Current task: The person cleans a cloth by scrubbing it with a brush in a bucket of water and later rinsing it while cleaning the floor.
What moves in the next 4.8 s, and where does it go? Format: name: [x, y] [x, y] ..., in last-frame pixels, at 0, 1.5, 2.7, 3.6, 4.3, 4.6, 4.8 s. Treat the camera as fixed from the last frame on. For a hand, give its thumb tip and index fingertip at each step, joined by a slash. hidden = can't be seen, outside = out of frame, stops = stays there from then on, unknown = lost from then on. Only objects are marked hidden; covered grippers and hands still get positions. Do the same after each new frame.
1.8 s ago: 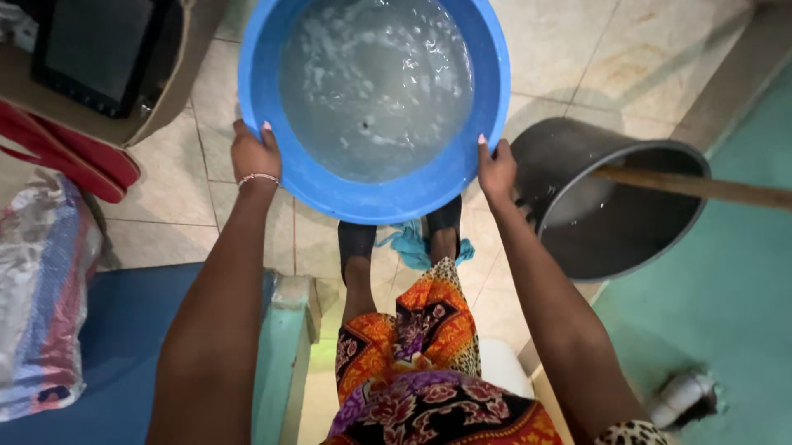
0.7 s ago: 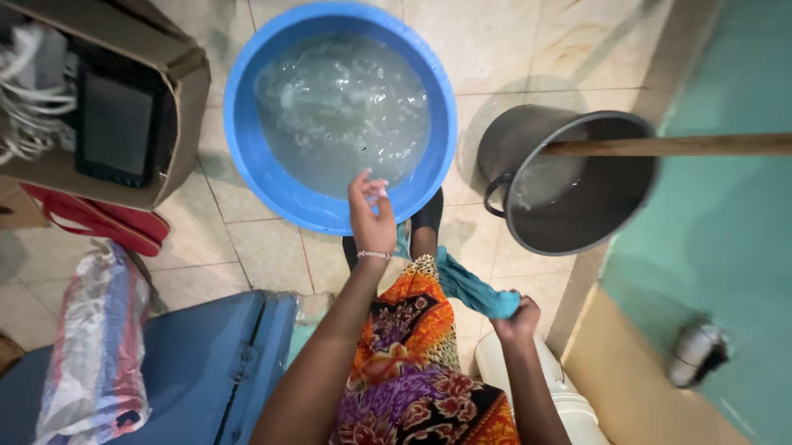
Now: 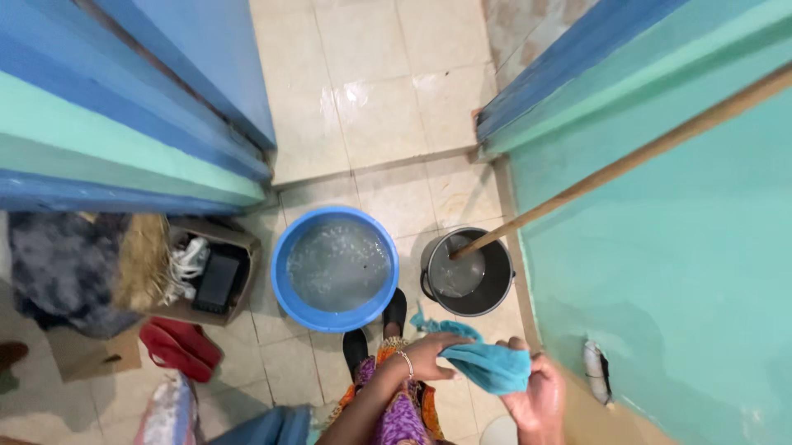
teal cloth: [485, 362] outside outside outside outside outside outside
left hand: [456, 376]/[471, 345] outside outside outside outside outside outside
right hand: [529, 366]/[523, 359] outside outside outside outside outside outside

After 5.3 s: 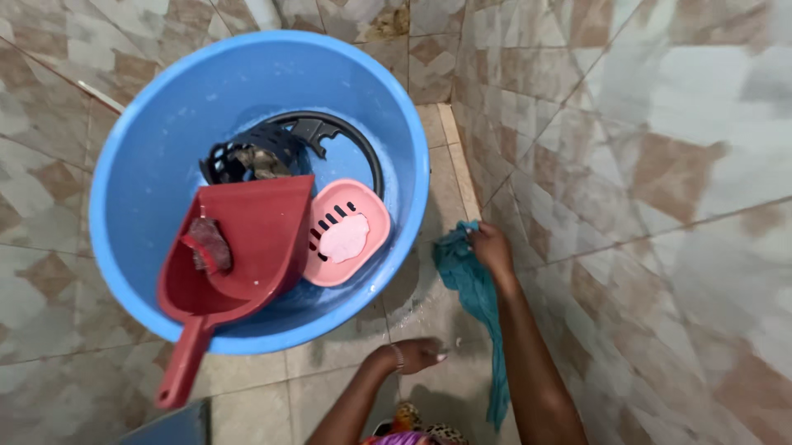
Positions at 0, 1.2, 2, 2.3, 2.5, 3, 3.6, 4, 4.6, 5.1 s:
teal cloth: [473, 282] [468, 283] [457, 302] [457, 302] [442, 302] [409, 316] [319, 350] [342, 395] outside outside
left hand: [441, 358]/[440, 346] [386, 325]/[381, 304] [362, 334]/[362, 315] [354, 348]/[356, 328] [346, 354]/[349, 333] [362, 329]/[375, 308] [267, 393]/[265, 368] outside outside outside
right hand: [472, 230]/[467, 230] [387, 292]/[385, 285] [418, 322]/[409, 304] [432, 331]/[434, 306] [433, 337]/[436, 312] [400, 378]/[421, 347] [314, 405]/[327, 367] [372, 422]/[365, 394] outside outside

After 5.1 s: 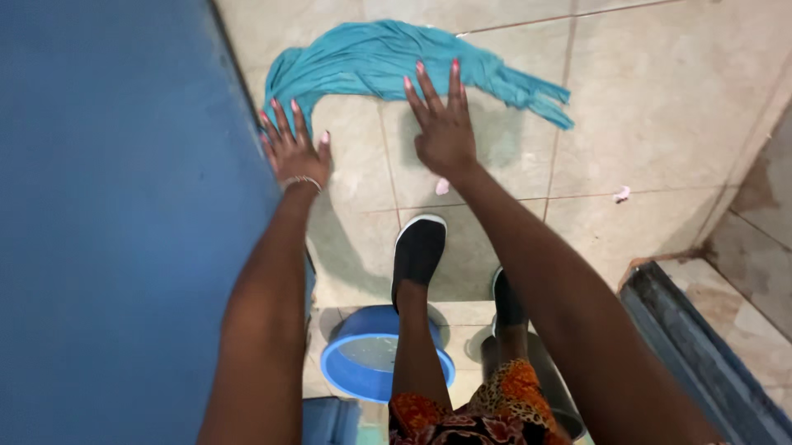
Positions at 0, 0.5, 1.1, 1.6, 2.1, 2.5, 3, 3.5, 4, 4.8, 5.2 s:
teal cloth: [384, 59] [478, 131] [563, 171] [394, 208] [472, 219] [561, 221] [540, 238] [518, 254] [511, 260] [425, 296] [405, 358]
small pink soap scrap: [442, 187] [442, 187] [442, 187] [442, 187] [442, 187] [442, 187] [531, 242] [526, 252] [516, 268] [427, 283] [401, 346]
left hand: [329, 136]/[295, 103] [492, 223]/[449, 196] [495, 219]/[515, 184] [364, 253]/[339, 236] [495, 283]/[461, 271] [528, 283]/[516, 256] [510, 299]/[510, 265] [508, 295]/[505, 264] [499, 291]/[499, 266] [424, 316]/[415, 291] [402, 372]/[399, 354]
right hand: [429, 134]/[410, 83] [578, 131]/[537, 110] [570, 261]/[608, 223] [461, 265]/[432, 238] [565, 226]/[544, 209] [582, 288]/[606, 267] [513, 299]/[526, 279] [545, 290]/[520, 254] [503, 299]/[524, 269] [442, 295]/[422, 293] [409, 357]/[393, 356]

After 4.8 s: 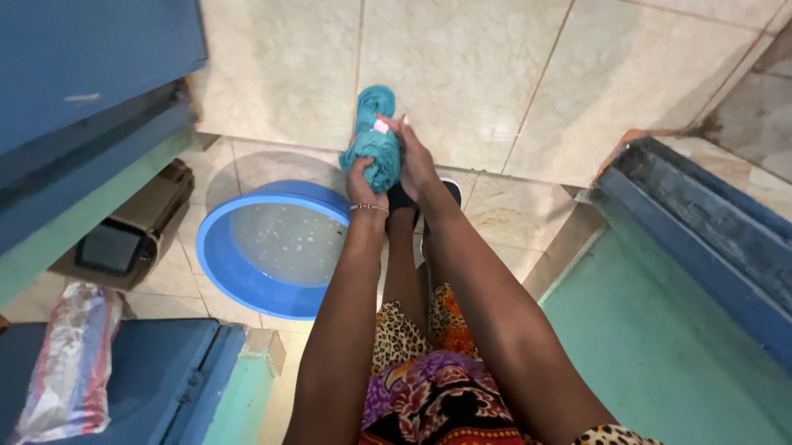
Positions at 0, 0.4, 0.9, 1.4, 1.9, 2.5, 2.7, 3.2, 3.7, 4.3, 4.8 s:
teal cloth: [375, 142] [329, 224] [301, 259] [293, 253] [293, 253] [293, 253] [293, 253] [303, 256] [293, 260] [285, 266] [288, 244]
small pink soap scrap: [381, 125] [325, 207] [308, 239] hidden hidden [298, 246] [303, 253] [303, 253] hidden hidden hidden
left hand: [370, 159]/[362, 133] [323, 239]/[322, 218] [278, 272]/[286, 258] [303, 276]/[307, 252] [284, 250]/[293, 219] [296, 296]/[301, 279] [299, 299]/[300, 286] [301, 269]/[321, 264] [301, 280]/[315, 270] [306, 267]/[312, 268] [280, 277]/[268, 265]
right hand: [406, 121]/[375, 120] [342, 198]/[316, 200] [307, 260]/[311, 243] [371, 212]/[369, 206] [410, 43]/[416, 23] [319, 262]/[312, 244] [334, 242]/[337, 223] [318, 277]/[316, 269] [296, 295]/[300, 278] [282, 296]/[283, 295] [321, 239]/[315, 237]

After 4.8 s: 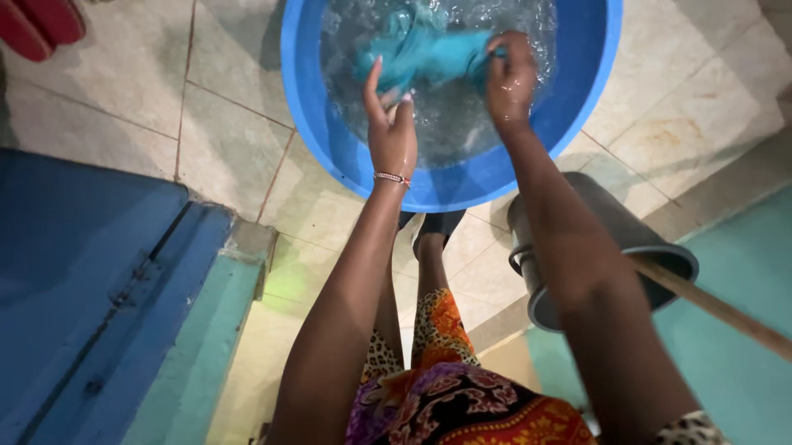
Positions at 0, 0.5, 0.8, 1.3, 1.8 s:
teal cloth: [431, 56] [437, 125] [450, 62] [438, 111] [452, 51]
left hand: [407, 106]/[386, 81] [402, 91]/[425, 90] [452, 126]/[451, 120] [433, 103]/[444, 106] [423, 95]/[415, 63]
right hand: [493, 65]/[488, 55] [495, 161]/[468, 130] [461, 115]/[468, 86] [457, 88]/[460, 94] [497, 39]/[507, 42]

